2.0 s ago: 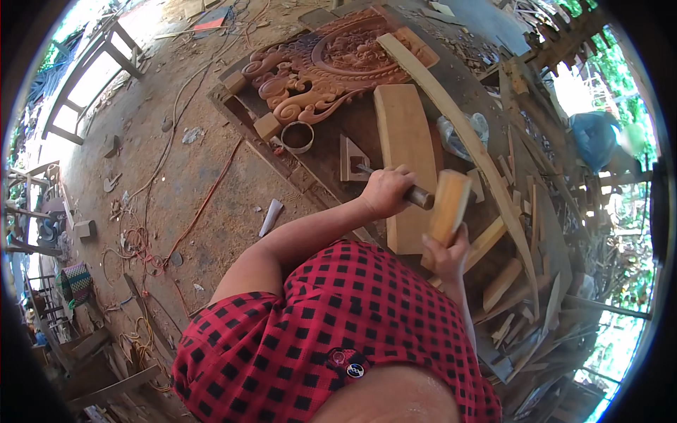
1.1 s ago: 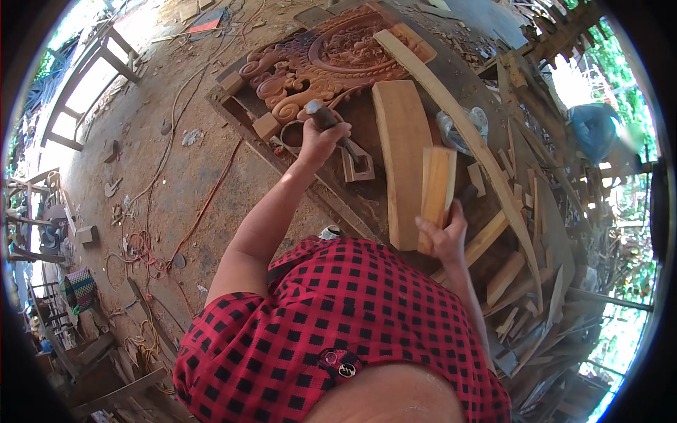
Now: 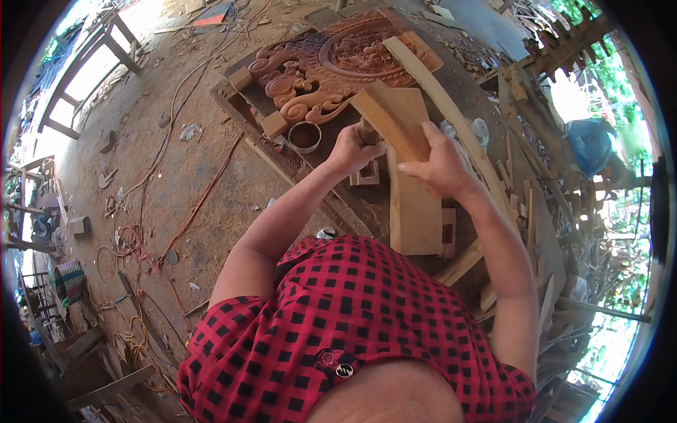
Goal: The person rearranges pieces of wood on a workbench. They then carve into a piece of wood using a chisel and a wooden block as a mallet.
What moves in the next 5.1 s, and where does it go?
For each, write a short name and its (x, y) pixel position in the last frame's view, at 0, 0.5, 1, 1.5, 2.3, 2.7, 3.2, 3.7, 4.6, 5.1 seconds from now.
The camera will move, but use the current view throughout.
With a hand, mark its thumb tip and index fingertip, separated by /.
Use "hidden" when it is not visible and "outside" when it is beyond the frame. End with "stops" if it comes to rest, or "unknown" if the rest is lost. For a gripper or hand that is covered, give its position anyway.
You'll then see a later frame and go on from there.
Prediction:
chisel with dark wooden handle: (366, 135) (322, 137) (372, 142) (408, 184) (412, 186) (411, 188) (344, 134) (331, 135) (358, 139) (369, 140)
yellowish wooden block mallet: (395, 127) (401, 207) (420, 211) (453, 207) (472, 217) (499, 236) (454, 225) (442, 226) (393, 109) (382, 106)
left hand: (383, 146)/(379, 140) (329, 124)/(324, 126) (386, 150)/(379, 147) (419, 196)/(422, 181) (419, 197)/(421, 184) (417, 201)/(420, 188) (364, 138)/(357, 133) (343, 129)/(338, 127) (375, 141)/(371, 142) (384, 150)/(383, 145)
right hand: (406, 164)/(421, 132) (391, 220)/(403, 212) (410, 222)/(417, 212) (436, 233)/(453, 218) (450, 230)/(465, 221) (470, 235)/(488, 228) (439, 235)/(450, 226) (427, 239)/(437, 226) (397, 154)/(413, 123) (394, 146)/(408, 103)

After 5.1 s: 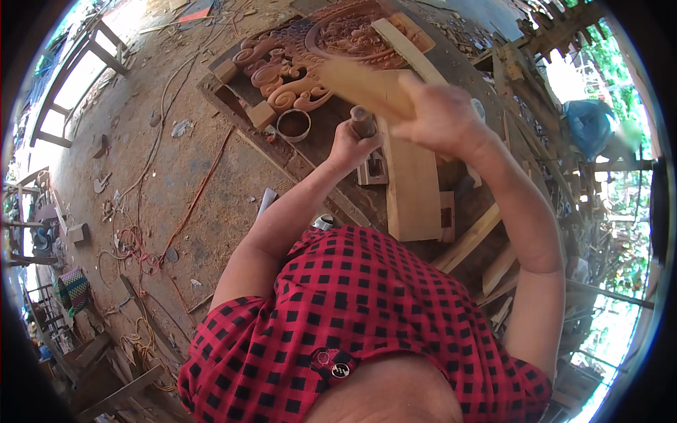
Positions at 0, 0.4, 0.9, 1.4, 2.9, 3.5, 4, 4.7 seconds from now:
chisel with dark wooden handle: (364, 127) (365, 127) (364, 131) (384, 137) (426, 179) (413, 165) (387, 160) (381, 163)
yellowish wooden block mallet: (376, 91) (383, 54) (424, 161) (455, 197) (467, 200) (470, 210) (441, 227) (468, 225)
left hand: (379, 136)/(378, 131) (381, 141)/(376, 136) (379, 159)/(383, 149) (398, 158)/(396, 149) (431, 191)/(432, 177) (422, 176)/(418, 164) (408, 173)/(404, 168) (397, 168)/(397, 162)
right hand: (389, 133)/(403, 87) (397, 108)/(407, 69) (422, 183)/(436, 162) (445, 212)/(455, 197) (453, 229)/(472, 214) (453, 226)/(466, 214) (431, 236)/(442, 234) (465, 225)/(464, 224)

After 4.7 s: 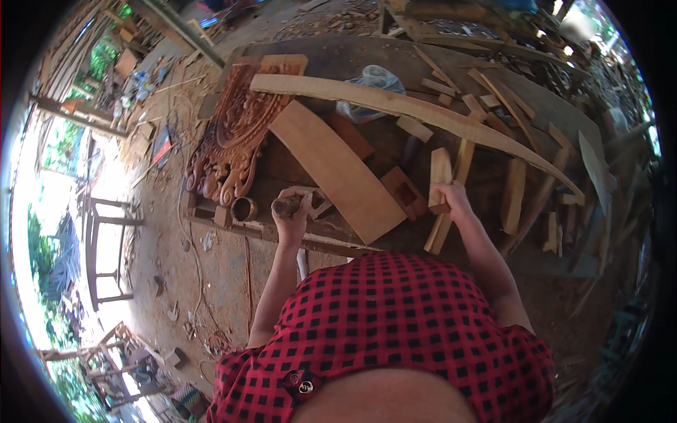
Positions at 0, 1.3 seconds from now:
chisel with dark wooden handle: (290, 205) (388, 172)
yellowish wooden block mallet: (440, 180) (429, 154)
left hand: (306, 198)/(302, 194) (353, 198)/(342, 163)
right hand: (433, 184)/(437, 182) (405, 206)/(400, 192)

